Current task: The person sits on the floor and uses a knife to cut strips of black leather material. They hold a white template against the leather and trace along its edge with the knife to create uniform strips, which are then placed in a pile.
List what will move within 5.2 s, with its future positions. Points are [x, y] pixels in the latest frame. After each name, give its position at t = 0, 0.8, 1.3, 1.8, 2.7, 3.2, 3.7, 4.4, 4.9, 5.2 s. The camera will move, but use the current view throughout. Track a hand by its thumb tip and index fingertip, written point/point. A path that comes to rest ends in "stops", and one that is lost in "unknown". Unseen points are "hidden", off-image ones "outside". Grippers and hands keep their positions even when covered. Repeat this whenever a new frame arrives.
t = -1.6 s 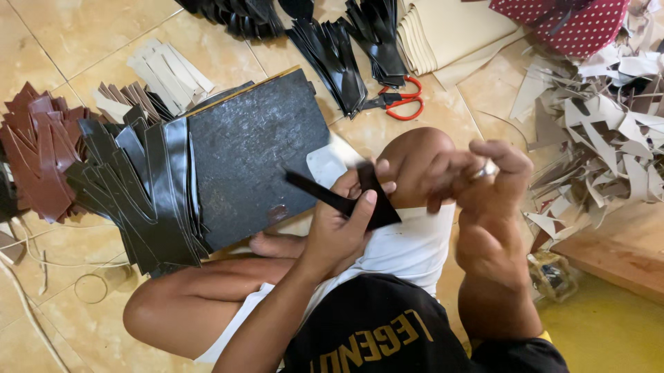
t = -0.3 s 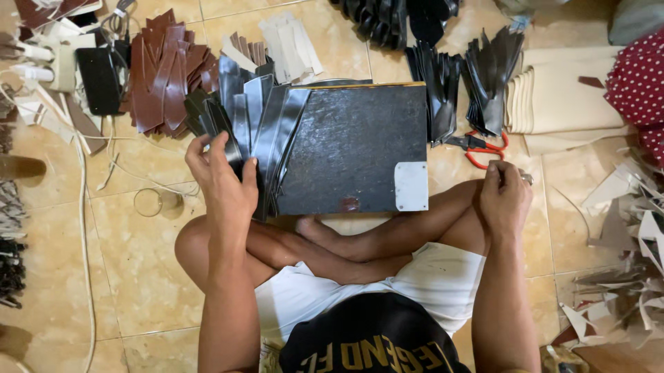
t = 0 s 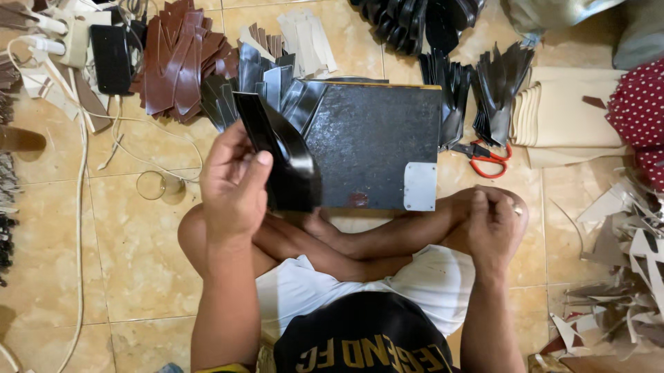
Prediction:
black forked leather piece with white backing: [287, 161] [399, 185] [412, 200] [406, 204] [411, 209] [424, 210] [426, 209] [418, 216] [504, 151] [422, 161]
left hand: [268, 156]/[247, 121] [381, 183]/[394, 172] [393, 193]/[406, 171] [404, 200]/[408, 187] [419, 196]/[410, 189] [421, 192]/[410, 189] [423, 191]/[410, 188] [430, 195]/[427, 188] [400, 198]/[409, 184] [419, 172]/[418, 161]
right hand: [477, 196]/[479, 186] [427, 196]/[420, 176] [424, 192]/[419, 181] [427, 197]/[419, 184] [427, 176]/[423, 185] [426, 169]/[426, 177] [417, 169]/[421, 176] [411, 171]/[416, 176] [556, 150]/[545, 152] [444, 200]/[440, 198]

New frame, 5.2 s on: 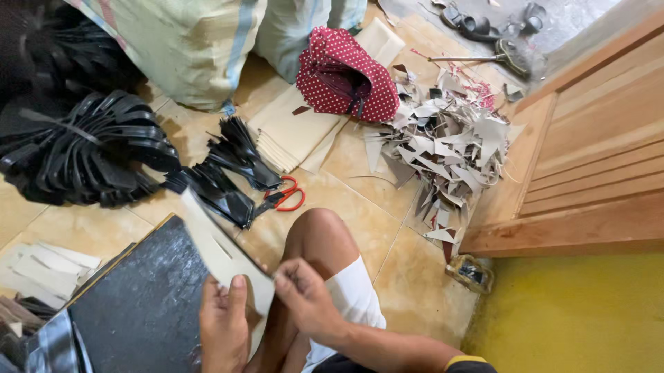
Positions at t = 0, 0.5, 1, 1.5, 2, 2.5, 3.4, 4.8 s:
black forked leather piece with white backing: [237, 267] [188, 302] [179, 339] [185, 338] [211, 304] [225, 292] [237, 294] [253, 288]
left hand: [240, 279]/[238, 266] [212, 316]/[202, 299] [242, 304]/[235, 292] [239, 309]/[244, 299] [250, 299]/[245, 293] [254, 295]/[249, 292] [258, 309]/[253, 295] [248, 308]/[240, 298]
right hand: [278, 275]/[277, 275] [261, 279]/[251, 270] [251, 285]/[248, 281] [273, 276]/[253, 273] [262, 263]/[268, 271] [264, 255]/[272, 263] [262, 274]/[264, 270] [263, 276]/[255, 261]

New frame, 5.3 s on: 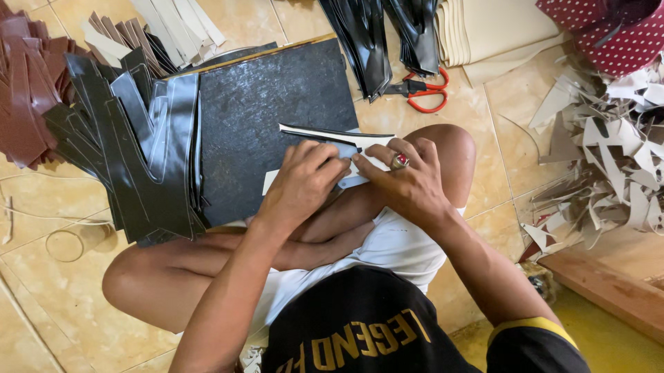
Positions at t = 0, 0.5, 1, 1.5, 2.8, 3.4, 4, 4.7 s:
black forked leather piece with white backing: [368, 145] [375, 137] [374, 131] [375, 125] [343, 169] [252, 180] [250, 174] [266, 195]
left hand: [342, 173]/[345, 166] [358, 168]/[359, 163] [358, 175]/[354, 169] [360, 174]/[356, 167] [342, 157]/[301, 97] [343, 171]/[342, 145] [344, 174]/[345, 159] [355, 167]/[351, 153]
right hand: [369, 172]/[355, 157] [380, 157]/[374, 160] [370, 144]/[368, 145] [368, 132]/[368, 136] [364, 180]/[365, 149] [354, 154]/[358, 144] [379, 173]/[359, 153] [366, 137]/[364, 146]

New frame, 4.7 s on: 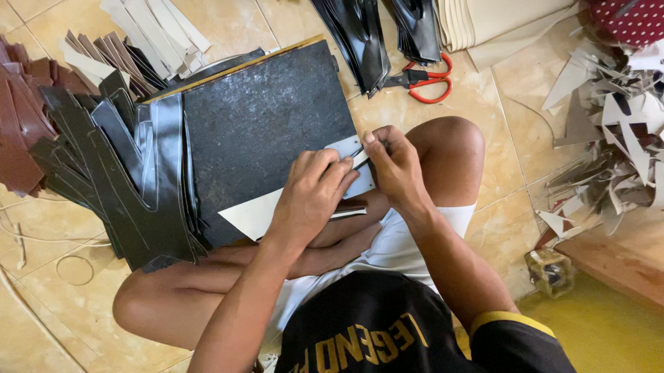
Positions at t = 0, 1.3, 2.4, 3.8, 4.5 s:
black forked leather piece with white backing: [266, 210] [364, 183] [385, 158] [418, 26] hidden
black forked leather piece with white backing: hidden hidden hidden [155, 177] [251, 226]
left hand: [357, 176]/[352, 163] [361, 176]/[352, 172] [356, 192]/[353, 168] [173, 201]/[110, 184] [200, 232]/[129, 171]
right hand: [368, 138]/[367, 147] [360, 117]/[368, 127] [468, 77]/[469, 83] [430, 53]/[442, 48] [340, 204]/[327, 182]

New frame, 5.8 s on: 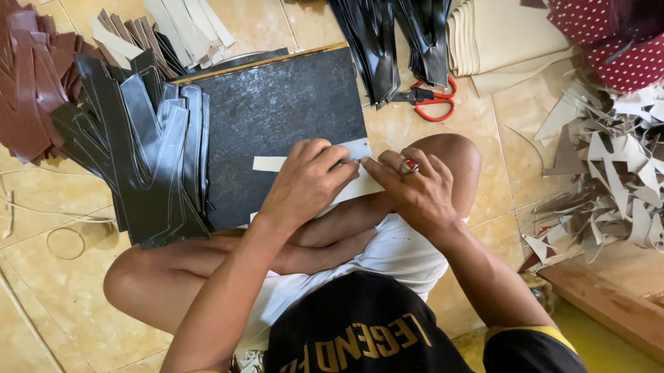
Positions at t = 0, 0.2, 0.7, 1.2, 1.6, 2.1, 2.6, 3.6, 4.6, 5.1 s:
black forked leather piece with white backing: [355, 184] [366, 180] [370, 186] [384, 177] [385, 178] [383, 178] [400, 146] [277, 168] [298, 178] [319, 154]
left hand: [349, 176]/[352, 169] [358, 173]/[361, 169] [365, 175]/[359, 170] [366, 173]/[358, 168] [366, 170]/[361, 165] [371, 170]/[365, 167] [375, 178]/[382, 160] [335, 182]/[335, 162] [365, 175]/[370, 164] [368, 175]/[369, 167]
right hand: [385, 185]/[367, 161] [385, 156]/[388, 143] [379, 144]/[376, 154] [377, 133]/[378, 143] [373, 130]/[376, 140] [368, 129]/[374, 134] [427, 99]/[427, 100] [372, 176]/[370, 166] [377, 146]/[374, 154] [379, 142]/[378, 155]

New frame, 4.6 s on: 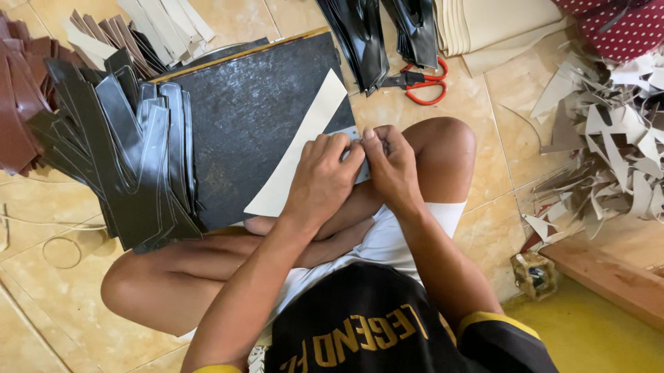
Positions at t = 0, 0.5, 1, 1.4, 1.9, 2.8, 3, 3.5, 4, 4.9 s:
black forked leather piece with white backing: [287, 169] [308, 142] [323, 131] [329, 132] [345, 143] [344, 150] [345, 154] [361, 177] [365, 157] [377, 139]
left hand: [355, 162]/[359, 150] [358, 161]/[358, 153] [361, 159]/[358, 153] [360, 160]/[362, 154] [361, 182]/[367, 166] [349, 184]/[346, 166] [349, 185]/[345, 168] [354, 188]/[351, 164] [348, 183]/[347, 173] [369, 175]/[363, 167]
right hand: [367, 132]/[365, 140] [370, 128]/[369, 142] [369, 125]/[368, 139] [365, 119]/[367, 132] [419, 105]/[417, 111] [360, 174]/[356, 156] [366, 179]/[355, 168] [372, 169]/[378, 150] [372, 177]/[356, 164] [370, 152]/[365, 147]

